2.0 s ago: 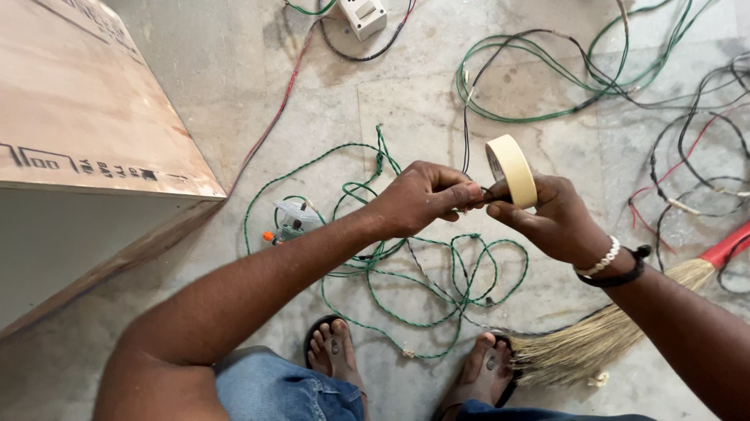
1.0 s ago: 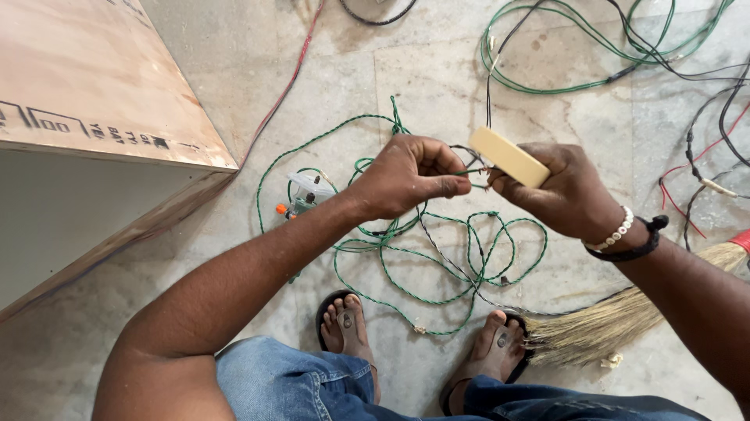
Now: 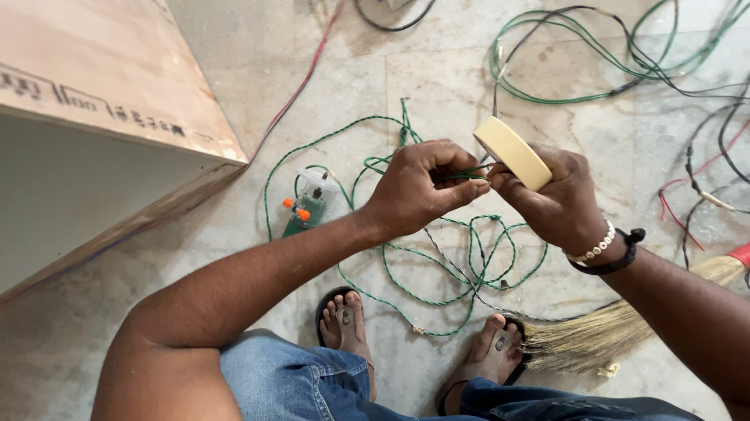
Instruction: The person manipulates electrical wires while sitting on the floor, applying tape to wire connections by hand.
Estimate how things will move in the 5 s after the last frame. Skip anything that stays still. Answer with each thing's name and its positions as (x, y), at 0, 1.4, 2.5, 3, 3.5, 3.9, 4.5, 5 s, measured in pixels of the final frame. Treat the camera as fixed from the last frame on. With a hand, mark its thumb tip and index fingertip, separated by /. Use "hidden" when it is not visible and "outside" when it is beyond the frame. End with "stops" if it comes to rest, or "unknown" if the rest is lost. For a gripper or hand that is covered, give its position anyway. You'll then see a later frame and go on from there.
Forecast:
roll of cream masking tape: (513, 153) (497, 138) (512, 133) (509, 132) (509, 136) (507, 136) (515, 122) (486, 136)
spliced green and black electrical wire: (480, 171) (477, 176) (482, 159) (481, 162) (483, 161) (482, 161) (482, 155) (467, 172)
left hand: (485, 188)/(475, 177) (474, 178)/(461, 168) (472, 153)/(478, 166) (471, 183)/(480, 189) (481, 176)/(484, 176) (483, 173)/(462, 177) (481, 174)/(477, 171) (467, 198)/(462, 197)
right hand: (498, 176)/(498, 171) (492, 170)/(483, 169) (495, 162)/(495, 158) (495, 165)/(490, 160) (497, 165)/(495, 155) (495, 164)/(490, 161) (489, 162)/(489, 143) (469, 171)/(479, 149)

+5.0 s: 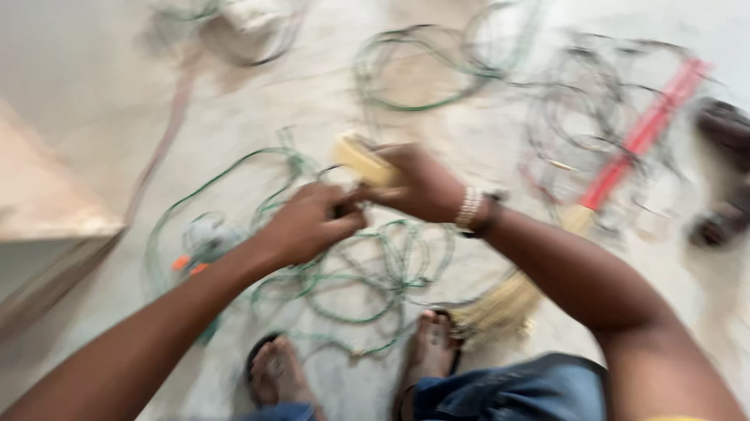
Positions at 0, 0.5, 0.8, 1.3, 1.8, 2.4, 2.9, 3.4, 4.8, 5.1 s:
roll of cream masking tape: (366, 161) (359, 159) (350, 161) (357, 159) (356, 156) (365, 166) (382, 129) (351, 174) (362, 182) (360, 179)
spliced green and black electrical wire: (357, 196) (339, 201) (319, 181) (339, 182) (337, 180) (351, 195) (333, 147) (327, 143) (334, 152) (339, 155)
left hand: (362, 221)/(360, 221) (317, 177)/(321, 189) (297, 169)/(295, 189) (328, 177)/(329, 189) (304, 157)/(321, 187) (328, 164)/(338, 188) (313, 142)/(318, 163) (349, 181)/(334, 168) (348, 168)/(336, 174) (354, 180)/(339, 182)
right hand: (358, 196)/(363, 173) (361, 191)/(353, 170) (349, 197)/(347, 184) (356, 195)/(353, 177) (351, 191)/(351, 180) (367, 202)/(375, 198) (399, 161)/(379, 135) (364, 197)/(351, 177) (367, 211)/(375, 199) (351, 217)/(362, 202)

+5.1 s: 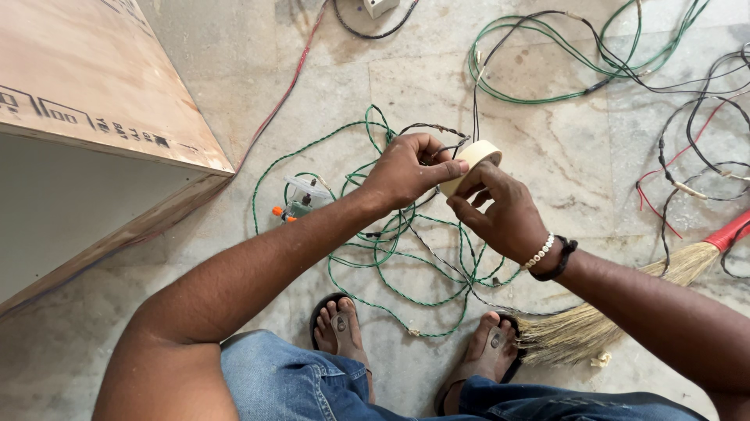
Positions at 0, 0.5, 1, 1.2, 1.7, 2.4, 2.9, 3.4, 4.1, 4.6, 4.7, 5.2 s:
roll of cream masking tape: (470, 167) (466, 165) (458, 171) (445, 180) (447, 218) (455, 197) (456, 193) (454, 185) (444, 187) (448, 193) (454, 198) (452, 200)
spliced green and black electrical wire: (455, 140) (451, 140) (453, 137) (455, 147) (461, 166) (451, 136) (452, 127) (460, 138) (462, 148) (466, 163) (468, 167) (458, 147)
left hand: (466, 167)/(447, 167) (462, 164)/(444, 171) (448, 161)/(440, 159) (444, 173)/(434, 160) (455, 188)/(446, 177) (452, 175)/(438, 165) (444, 155)/(437, 151) (448, 160)/(450, 146) (454, 164)/(450, 153) (455, 185)/(453, 166) (455, 196)/(456, 173) (446, 164)/(444, 151)
right hand: (451, 203)/(465, 191) (449, 200)/(464, 191) (448, 210)/(454, 192) (476, 174)/(484, 169) (463, 205)/(464, 199) (460, 204)/(460, 155) (456, 186)/(445, 200) (451, 172)/(446, 197) (450, 178)/(442, 188) (446, 187)/(441, 151) (445, 190)/(441, 153) (452, 192)/(443, 198)

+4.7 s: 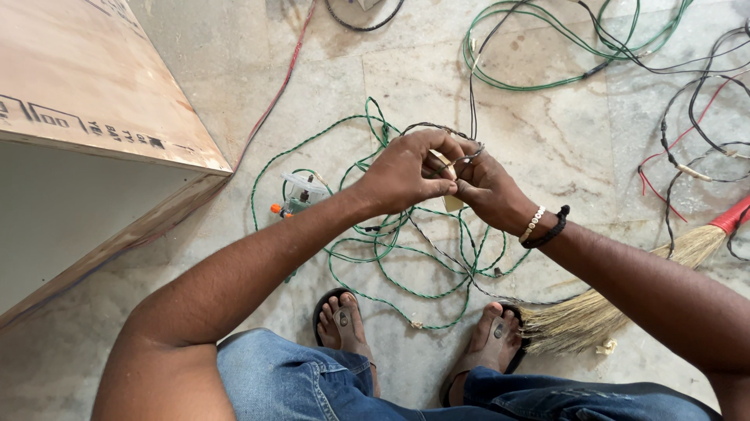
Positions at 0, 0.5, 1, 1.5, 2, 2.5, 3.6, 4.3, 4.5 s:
roll of cream masking tape: (451, 189) (450, 191) (457, 190) (453, 190) (461, 184) (457, 187) (448, 188) (449, 155) (454, 171)
spliced green and black electrical wire: (465, 157) (454, 137) (459, 136) (459, 133) (457, 129) (455, 124) (460, 150) stops
left hand: (452, 187)/(453, 164) (442, 155)/(440, 141) (446, 157)/(445, 145) (440, 158)/(448, 157) (448, 167)/(448, 150) (443, 157)/(438, 148) (453, 180)/(446, 173) (459, 184)/(450, 178) (457, 170)/(448, 168)
right hand: (443, 181)/(438, 144) (449, 183)/(442, 189) (455, 161)/(448, 178) (456, 162)/(455, 166) (460, 166)/(456, 157) (467, 160)/(451, 159) (464, 172)/(462, 185) (473, 165)/(452, 164) (466, 172)/(455, 176)

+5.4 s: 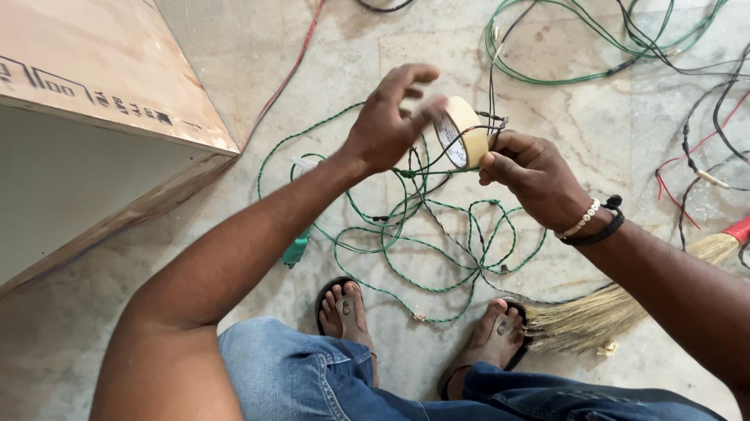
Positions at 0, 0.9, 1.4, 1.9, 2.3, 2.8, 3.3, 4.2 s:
roll of cream masking tape: (462, 133) (461, 151) (479, 181) (487, 172) (503, 169) (536, 164) (524, 224) (524, 224)
spliced green and black electrical wire: (478, 152) (482, 142) (483, 138) (463, 118) (470, 123) (469, 99) (471, 109) (460, 125)
short strip of masking tape: hidden hidden hidden hidden (477, 154) (468, 127) (481, 130) (466, 139)
left hand: (442, 107)/(431, 76) (442, 136)/(450, 114) (477, 176)/(461, 161) (456, 140)/(448, 137) (465, 144)/(453, 143) (459, 131)/(450, 122) (458, 140)/(455, 120) (459, 136)/(455, 126)
right hand: (488, 159)/(477, 160) (486, 171)/(474, 171) (490, 152)/(469, 162) (470, 178)/(471, 153) (493, 162)/(489, 168) (553, 133)/(535, 133) (509, 168)/(510, 157) (478, 146)/(473, 141)

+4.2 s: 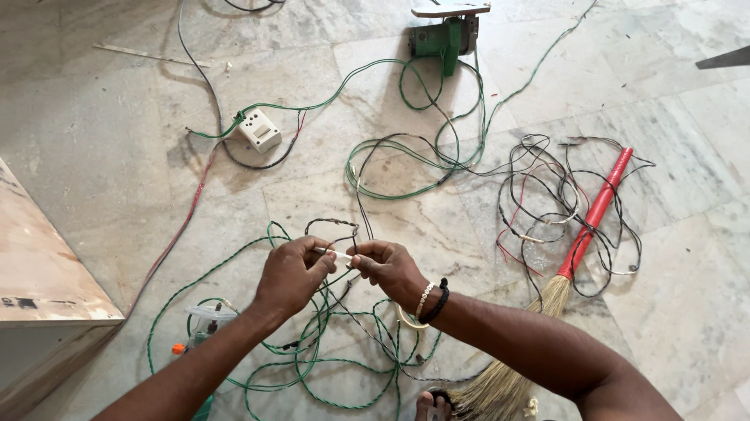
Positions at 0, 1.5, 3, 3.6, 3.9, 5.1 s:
left hand: (334, 255)/(329, 248) (349, 268)/(344, 258) (352, 260)/(349, 257) (354, 269)/(343, 256) (347, 268)/(339, 264) (358, 268)/(344, 274)

